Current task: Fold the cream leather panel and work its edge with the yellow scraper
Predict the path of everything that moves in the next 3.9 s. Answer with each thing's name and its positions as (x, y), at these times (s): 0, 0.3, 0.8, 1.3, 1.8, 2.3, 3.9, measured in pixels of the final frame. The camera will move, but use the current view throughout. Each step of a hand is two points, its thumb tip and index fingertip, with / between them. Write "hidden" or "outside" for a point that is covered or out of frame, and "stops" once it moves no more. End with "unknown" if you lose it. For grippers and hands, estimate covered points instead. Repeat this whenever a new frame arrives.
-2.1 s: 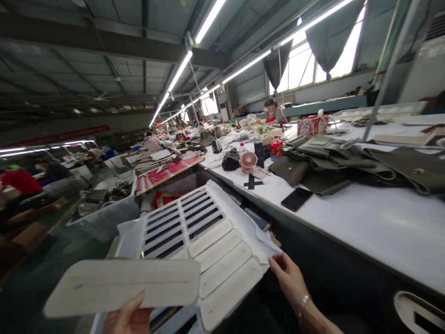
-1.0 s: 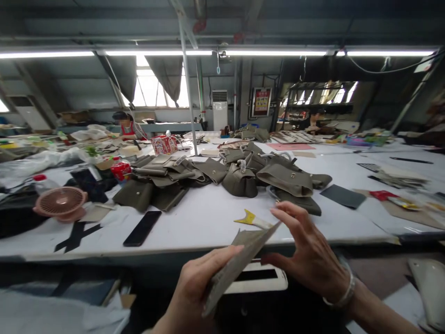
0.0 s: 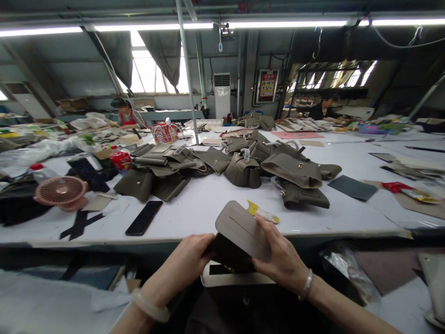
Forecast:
cream leather panel: (245, 232) (253, 244) (242, 263) (240, 264) (243, 258) (243, 262) (250, 263)
olive leather bag body: (243, 292) (247, 291) (229, 291) (221, 283) (201, 278) (202, 279) (206, 272)
left hand: (215, 253)/(221, 255) (216, 266)/(221, 261) (192, 263)/(197, 257) (202, 262)/(215, 256) (199, 260)/(210, 254) (197, 264)/(209, 257) (205, 265)/(212, 258)
right hand: (256, 255)/(257, 215) (273, 261)/(263, 222) (265, 278)/(238, 249) (256, 277)/(235, 260) (223, 268)/(215, 269) (218, 278)/(207, 273) (208, 277)/(211, 271)

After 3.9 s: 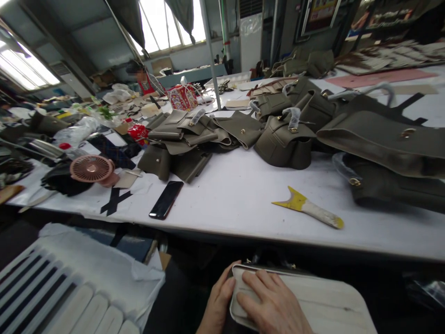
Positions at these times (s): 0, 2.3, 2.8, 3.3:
cream leather panel: (302, 302) (314, 292) (315, 291) (316, 295)
olive leather bag body: (235, 327) outside outside outside
left hand: (231, 278)/(241, 265) outside/(369, 321) (339, 309)/(366, 311) (341, 301)/(366, 310)
right hand: (237, 302)/(241, 298) (357, 275)/(337, 288) unknown

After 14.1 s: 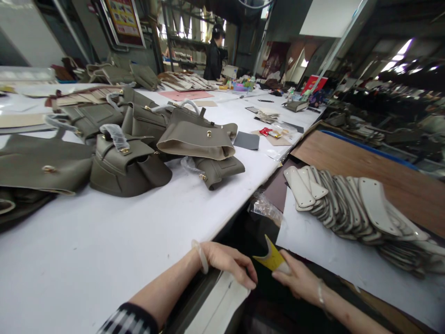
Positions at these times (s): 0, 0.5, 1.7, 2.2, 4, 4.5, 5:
cream leather panel: (219, 308) (221, 304) (223, 302) (223, 302) (226, 306) (225, 308) (227, 315)
olive leather bag body: (191, 306) (195, 300) (197, 298) (197, 298) (246, 309) (247, 311) (250, 312)
yellow scraper: hidden (268, 305) (266, 310) (262, 310) (221, 247) (222, 255) (226, 256)
left hand: (253, 290)/(257, 286) (245, 298)/(258, 269) (249, 290)/(250, 251) (244, 289)/(251, 249) (227, 267)/(234, 263) (228, 269)/(236, 264) (229, 275)/(230, 269)

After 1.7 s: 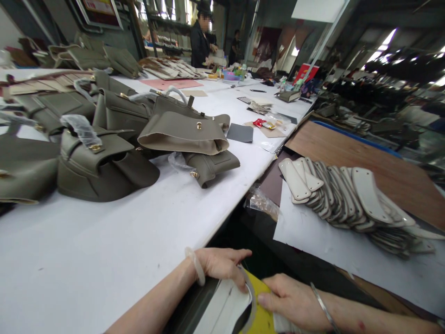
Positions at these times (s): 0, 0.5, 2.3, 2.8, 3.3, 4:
cream leather panel: (222, 313) (223, 312) (226, 322) (226, 324) (228, 330) (224, 315)
olive leather bag body: (193, 311) (194, 310) (249, 322) (250, 325) (253, 323) (248, 307)
yellow scraper: (268, 311) (264, 313) (218, 248) (219, 258) (224, 258) (230, 257)
left hand: (250, 298)/(249, 250) (245, 298)/(250, 249) (226, 278)/(233, 268) (228, 280)/(235, 270) (228, 285)/(229, 275) (219, 281)/(202, 255)
right hand: (260, 298)/(261, 311) (250, 305)/(253, 322) (212, 256)/(217, 277) (222, 265)/(227, 285) unknown

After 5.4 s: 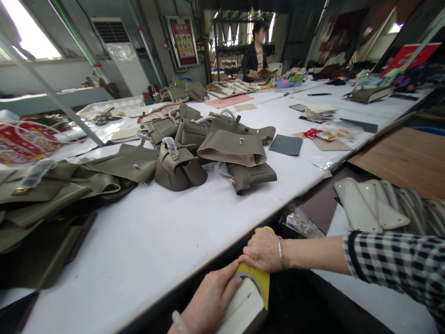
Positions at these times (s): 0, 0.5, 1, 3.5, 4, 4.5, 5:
cream leather panel: (240, 311) (234, 331) (226, 317) hidden outside outside outside
olive leather bag body: (260, 324) outside (251, 325) hidden outside outside outside
yellow scraper: (259, 269) (266, 292) (259, 263) outside outside outside outside
left hand: (243, 278)/(250, 271) (241, 278)/(253, 277) (240, 278)/(246, 284) unknown
right hand: (240, 259)/(253, 258) (247, 272)/(261, 279) (254, 251)/(244, 261) outside outside outside outside

